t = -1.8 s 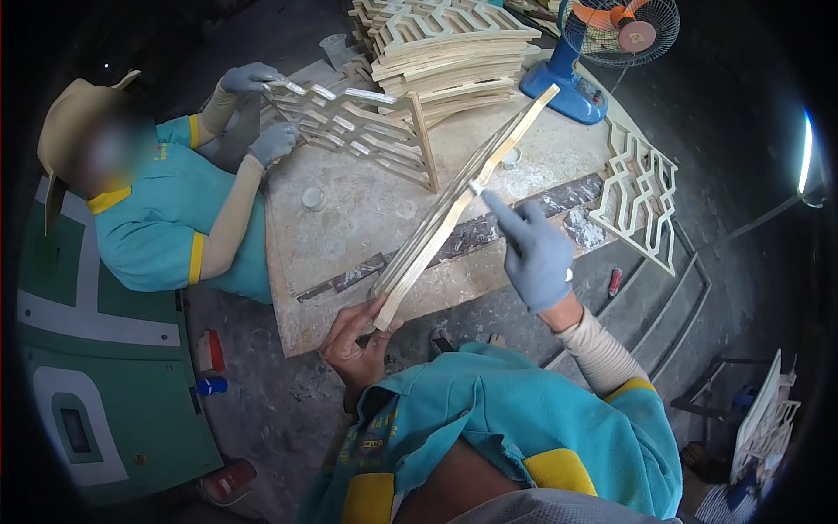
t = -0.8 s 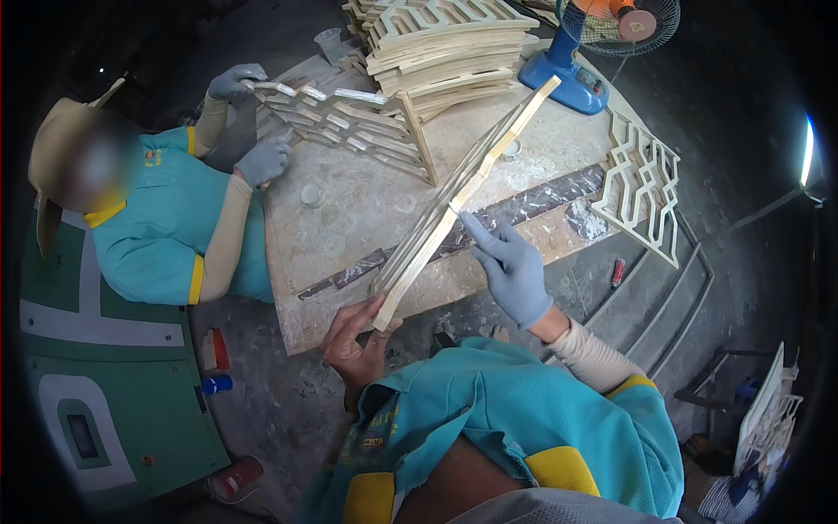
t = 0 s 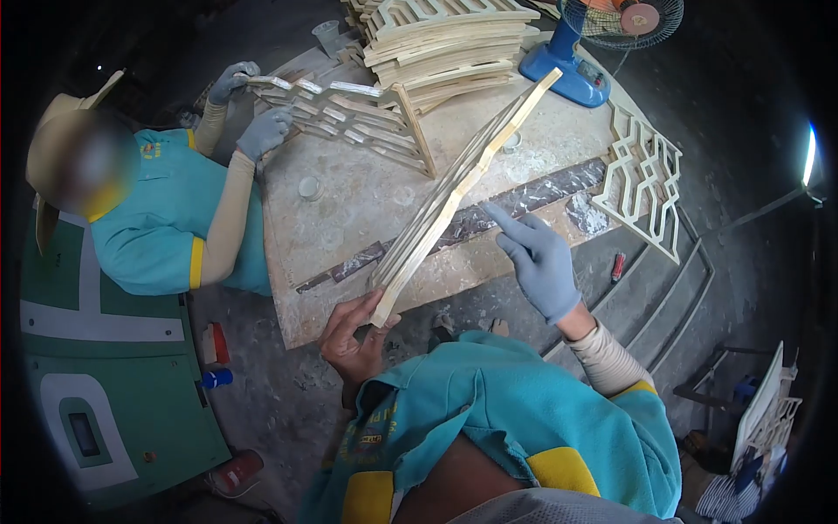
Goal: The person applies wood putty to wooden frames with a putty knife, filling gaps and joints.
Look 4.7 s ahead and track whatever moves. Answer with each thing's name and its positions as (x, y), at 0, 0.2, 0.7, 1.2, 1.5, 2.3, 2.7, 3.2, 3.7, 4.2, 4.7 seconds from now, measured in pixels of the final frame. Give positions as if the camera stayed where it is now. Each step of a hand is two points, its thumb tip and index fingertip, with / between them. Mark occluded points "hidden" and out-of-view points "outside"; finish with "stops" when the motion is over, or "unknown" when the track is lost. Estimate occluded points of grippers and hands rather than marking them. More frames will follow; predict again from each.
wooden lattice frame: (448, 198) (448, 197) (447, 197) (452, 192) (452, 187) (447, 187) (442, 180) (426, 167) (430, 167) (422, 177) (431, 200)
putty knife: (492, 214) (470, 220) (475, 223) (465, 219) (474, 200) (469, 230) (478, 238) (526, 142) (518, 139) (499, 196) (449, 225)
left hand: (397, 316)/(375, 290) (398, 316)/(376, 290) (397, 316)/(374, 289) (396, 312)/(373, 286) (395, 311)/(372, 286) (395, 307)/(373, 284) (375, 297)/(356, 278) (326, 281)/(315, 267) (331, 283)/(320, 269) (331, 286)/(319, 268) (346, 305)/(332, 285)
right hand: (499, 241)/(488, 212) (491, 245)/(471, 214) (489, 250)/(470, 217) (483, 242)/(471, 207) (483, 234)/(470, 198) (481, 252)/(466, 218) (501, 252)/(479, 231) (529, 140)/(534, 140) (522, 137)/(525, 138) (514, 210)/(504, 192) (472, 241)/(447, 220)

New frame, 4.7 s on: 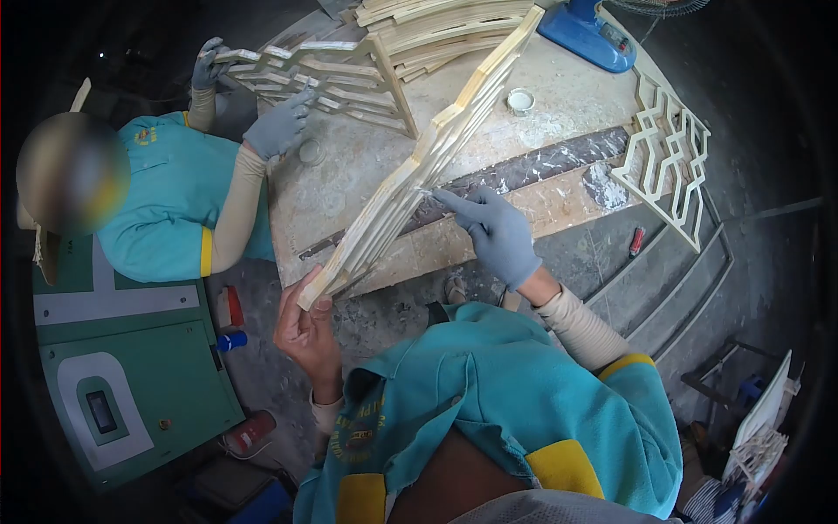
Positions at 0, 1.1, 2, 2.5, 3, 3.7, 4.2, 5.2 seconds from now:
putty knife: (443, 199) (450, 221) (433, 218) (442, 197) (429, 224) (470, 172) (466, 180) (449, 200)
left hand: (326, 291)/(313, 269) (327, 292)/(313, 270) (330, 298)/(316, 275) (331, 297)/(317, 273) (321, 294)/(308, 271) (312, 319)/(298, 292) (310, 317)/(299, 290) (303, 316)/(293, 289)
right hand: (469, 217)/(440, 195) (455, 223)/(443, 217) (454, 232)/(429, 209) (462, 218)/(439, 192) (455, 237)/(430, 217) (482, 195)/(466, 168) (477, 200)/(456, 178) (477, 223)/(450, 200)

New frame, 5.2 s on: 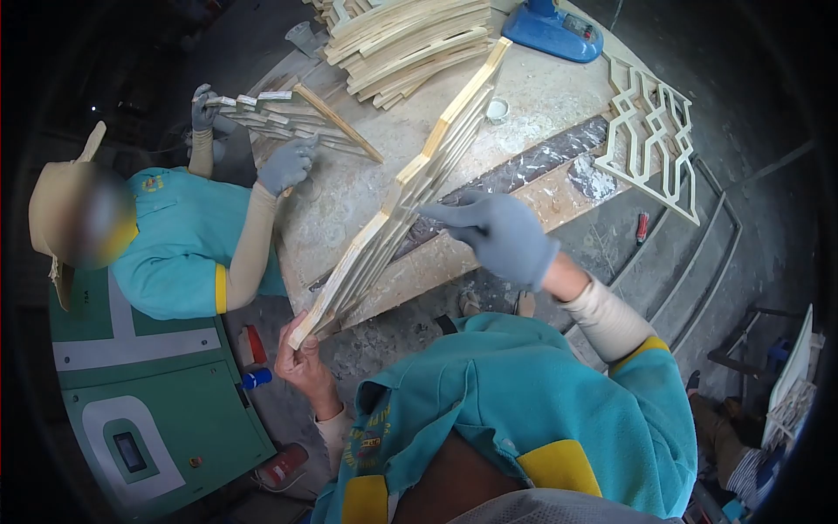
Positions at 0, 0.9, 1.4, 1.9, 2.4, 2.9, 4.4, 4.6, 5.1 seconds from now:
wooden lattice frame: (405, 200) (404, 194) (426, 197) (430, 205) (427, 204) (425, 202) (410, 175) (409, 172) (421, 176)
putty knife: (427, 212) (455, 143) (486, 145) (471, 194) (495, 145) (495, 141) (512, 105) (532, 99) (493, 93)
left hand: (309, 334)/(299, 312) (304, 334)/(299, 311) (347, 340)/(332, 317) (365, 347)/(344, 321) (359, 344)/(342, 321) (358, 344)/(341, 319) (299, 324)/(299, 298) (301, 328)/(303, 292) (323, 337)/(321, 301)
right hand: (456, 230)/(428, 212) (482, 162)/(453, 149) (508, 183)/(490, 144) (503, 218)/(471, 185) (527, 185)/(501, 143) (531, 187)/(495, 142) (514, 108)/(518, 108) (535, 109)/(532, 108) (555, 104)/(494, 87)

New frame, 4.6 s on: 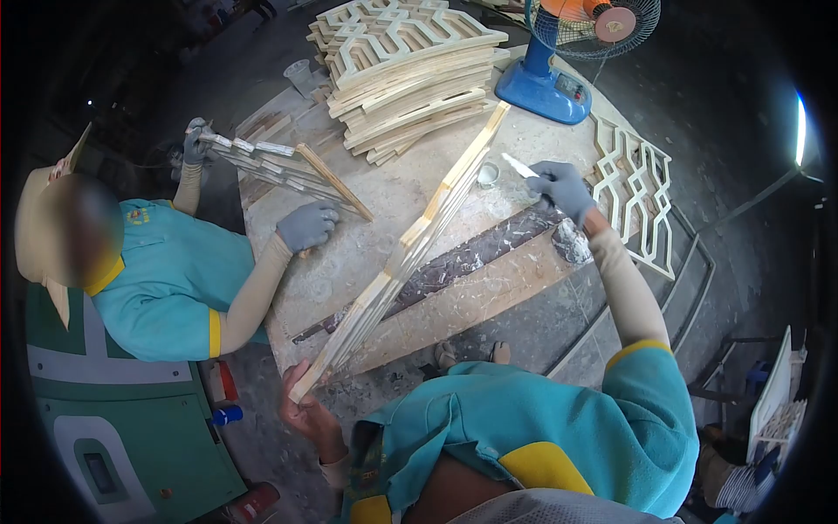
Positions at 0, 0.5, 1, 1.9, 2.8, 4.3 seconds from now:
wooden lattice frame: (410, 250) (423, 257) (421, 254) (436, 277) (424, 280) (433, 275)
putty knife: (526, 172) (500, 181) (505, 164) (542, 170) (501, 213) (530, 170)
left hand: (306, 401)/(300, 360) (328, 410)/(320, 371) (328, 408)/(321, 370) (368, 432)/(352, 390) (354, 418)/(339, 379) (356, 420)/(341, 379)
right hand: (528, 183)/(525, 180) (555, 192)/(503, 178) (553, 172)/(509, 163) (569, 174)/(544, 162) (555, 235)/(501, 216) (552, 206)/(536, 168)

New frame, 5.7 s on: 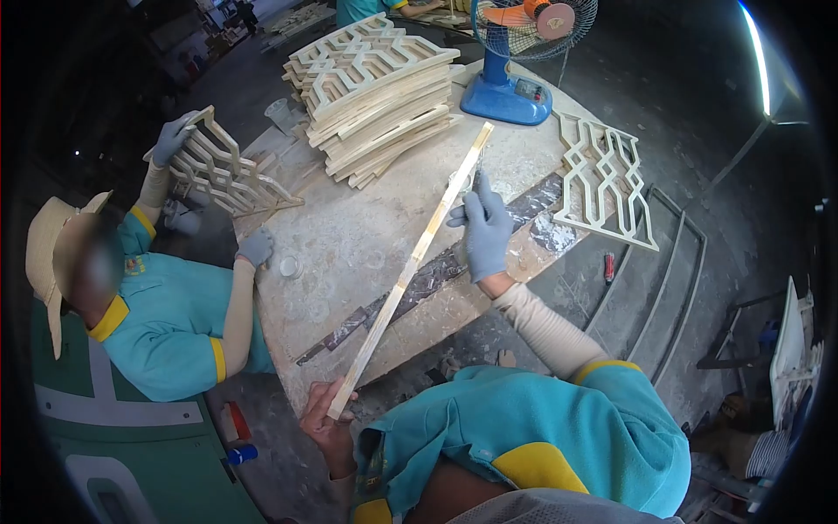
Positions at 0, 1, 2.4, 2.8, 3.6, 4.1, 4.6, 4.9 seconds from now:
putty knife: (478, 174) (490, 182) (493, 148) (487, 159) (482, 183) (498, 149) (468, 185) (465, 192)
right hand: (469, 196)/(476, 171) (520, 206)/(492, 179) (526, 179)/(494, 146) (522, 184)/(491, 156) (511, 203)/(483, 178) (524, 168)/(502, 144) (504, 198)/(476, 174) (502, 220)/(467, 192)

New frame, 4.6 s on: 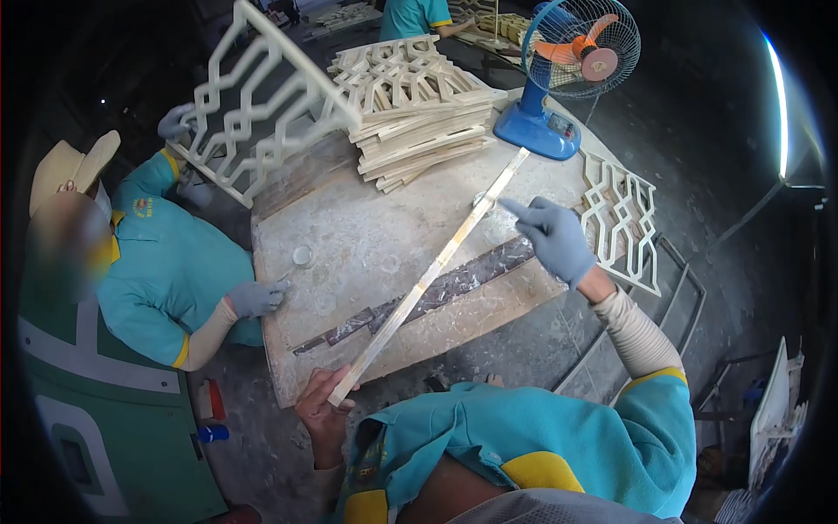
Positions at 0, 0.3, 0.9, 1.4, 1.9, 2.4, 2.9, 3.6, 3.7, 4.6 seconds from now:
wooden lattice frame: (431, 274) (432, 277) (432, 281) (427, 277) (421, 270) (411, 262) (422, 268) stops
putty knife: (501, 202) (498, 208) (488, 237) (499, 190) (491, 190) (467, 191) (521, 172) (519, 168) (524, 155) (519, 177)
left hand: (359, 400)/(345, 365) (362, 401)/(350, 366) (362, 404)/(349, 369) (344, 397)/(336, 362) (323, 383)/(323, 352) (311, 374)/(308, 343) (337, 389)/(331, 357) (351, 394)/(341, 361) stops
right hand: (532, 219)/(510, 193) (527, 239)/(501, 208) (523, 257)/(498, 227) (483, 218)/(497, 193) (485, 210)/(495, 187) (467, 209)/(471, 188) (533, 205)/(519, 172) (536, 189)/(525, 170) (540, 181)/(532, 163) (539, 197)/(520, 177)

